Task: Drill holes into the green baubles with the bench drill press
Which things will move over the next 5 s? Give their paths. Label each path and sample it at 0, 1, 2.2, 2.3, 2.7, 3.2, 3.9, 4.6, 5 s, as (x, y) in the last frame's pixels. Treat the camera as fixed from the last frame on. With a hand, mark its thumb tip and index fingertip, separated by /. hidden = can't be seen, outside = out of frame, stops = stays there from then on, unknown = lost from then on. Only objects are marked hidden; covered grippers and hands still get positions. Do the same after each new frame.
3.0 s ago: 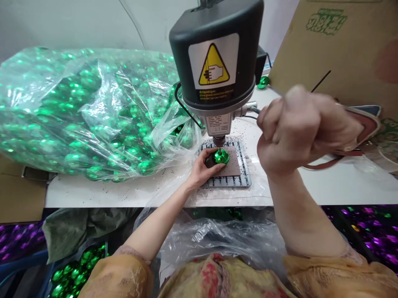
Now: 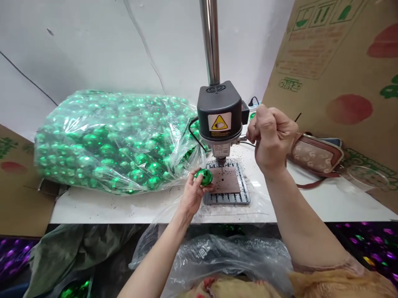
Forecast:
shiny green faceted bauble: (203, 177) hidden (193, 199) (190, 200) (179, 204) (182, 203) (182, 200) (195, 187) (205, 181)
shiny green faceted bauble: (253, 116) (253, 116) hidden hidden (203, 201) (196, 196) (188, 191) stops
drill press lever with red knob: (252, 134) (254, 110) (254, 110) (254, 110) (254, 110) (254, 110) (254, 110) hidden hidden
right hand: (259, 108)/(258, 136) (263, 74)/(257, 85) unknown

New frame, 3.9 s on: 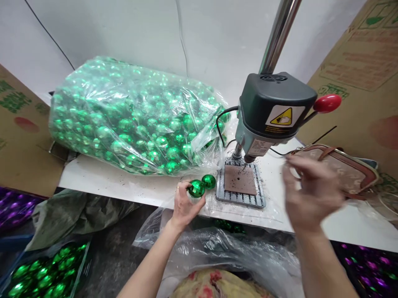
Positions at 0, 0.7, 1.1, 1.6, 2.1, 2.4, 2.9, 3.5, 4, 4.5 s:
shiny green faceted bauble: (197, 189) (215, 179) (226, 175) (232, 171) (238, 170) (239, 172) (242, 173) stops
drill press lever with red knob: (318, 109) hidden hidden (313, 111) (313, 112) (314, 112) (312, 113) (308, 141) (302, 147) (300, 148)
left hand: (202, 193)/(193, 183) (217, 182)/(209, 172) (223, 170)/(221, 168) (235, 175)/(229, 163) (241, 176)/(238, 162) (243, 179)/(239, 164) (247, 179)/(240, 166) stops

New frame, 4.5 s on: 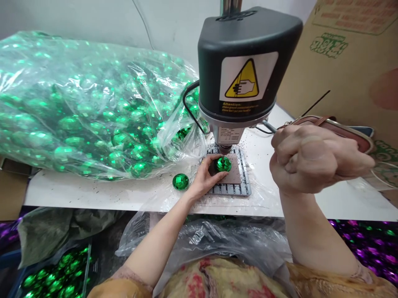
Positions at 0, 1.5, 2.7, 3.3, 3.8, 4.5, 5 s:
shiny green faceted bauble: (180, 181) (180, 181) (217, 162) (219, 161) (222, 164) stops
drill press lever with red knob: (279, 135) (289, 121) (310, 117) (316, 119) (318, 115) (289, 134) (282, 136)
left hand: (229, 171)/(221, 157) (198, 204)/(202, 194) (221, 168)/(219, 153) (225, 169)/(217, 153) (230, 172)/(222, 156) stops
right hand: (318, 143)/(297, 165) (350, 40)/(318, 119) unknown

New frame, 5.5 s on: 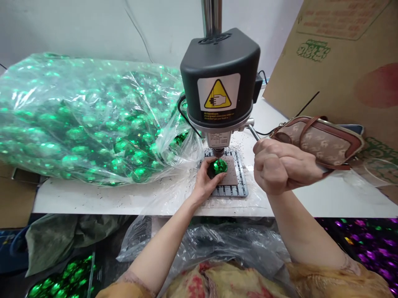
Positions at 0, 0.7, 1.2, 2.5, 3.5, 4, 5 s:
shiny green faceted bauble: hidden hidden hidden (208, 166) (218, 167) (219, 167) (216, 171)
drill press lever with red knob: (259, 142) (265, 123) (268, 123) (273, 125) (273, 126) (267, 131) (269, 124)
left hand: (226, 172)/(218, 159) (214, 219)/(223, 214) unknown
right hand: (259, 157)/(277, 174) (289, 75)/(282, 131) (294, 81)/(282, 134) (299, 91)/(287, 138) (300, 93)/(289, 137) (282, 127)/(283, 156) (284, 97)/(286, 143)

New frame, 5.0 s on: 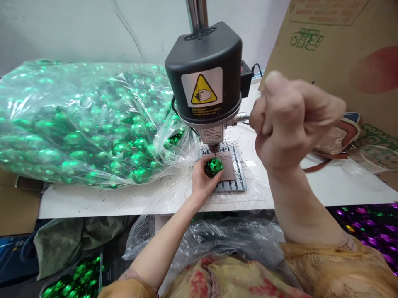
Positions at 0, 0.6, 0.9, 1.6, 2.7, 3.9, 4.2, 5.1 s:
shiny green faceted bauble: hidden hidden hidden (179, 138) (211, 159) (217, 163) (217, 163) (230, 221)
drill press lever with red knob: (256, 117) (253, 117) (253, 117) (256, 117) (259, 118) (253, 127) (252, 132) (256, 117)
left hand: (221, 170)/(212, 160) (202, 187)/(211, 179) (173, 143)/(175, 140) (186, 144)/(184, 132) (212, 158)/(206, 152) (222, 169)/(215, 155) (222, 169)/(215, 156) (239, 230)/(235, 217)
right hand: (266, 88)/(274, 135) (273, 68)/(267, 125) (273, 72)/(269, 126) (273, 80)/(270, 127) (276, 82)/(275, 128) (264, 128)/(276, 152) (257, 143)/(274, 161) (271, 69)/(276, 121)

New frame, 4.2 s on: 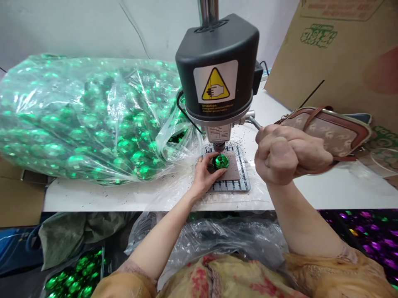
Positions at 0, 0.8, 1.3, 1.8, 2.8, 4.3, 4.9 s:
shiny green faceted bauble: (221, 162) (233, 221) hidden hidden hidden hidden hidden
shiny green faceted bauble: hidden hidden hidden (182, 137) (214, 163) (221, 163) (220, 162)
drill press lever with red knob: (262, 131) (271, 115) (269, 114) (270, 115) (274, 116) (263, 130) (260, 136)
left hand: (226, 168)/(219, 155) (242, 230)/(238, 217) (183, 137)/(185, 139) (190, 142)/(187, 131) (219, 168)/(219, 153) (227, 168)/(219, 155) (227, 167)/(219, 155)
right hand: (268, 143)/(283, 161) (295, 62)/(291, 120) (297, 67)/(284, 124) (298, 74)/(285, 127) (299, 79)/(290, 128) (268, 138)/(283, 159) (259, 151)/(277, 166)

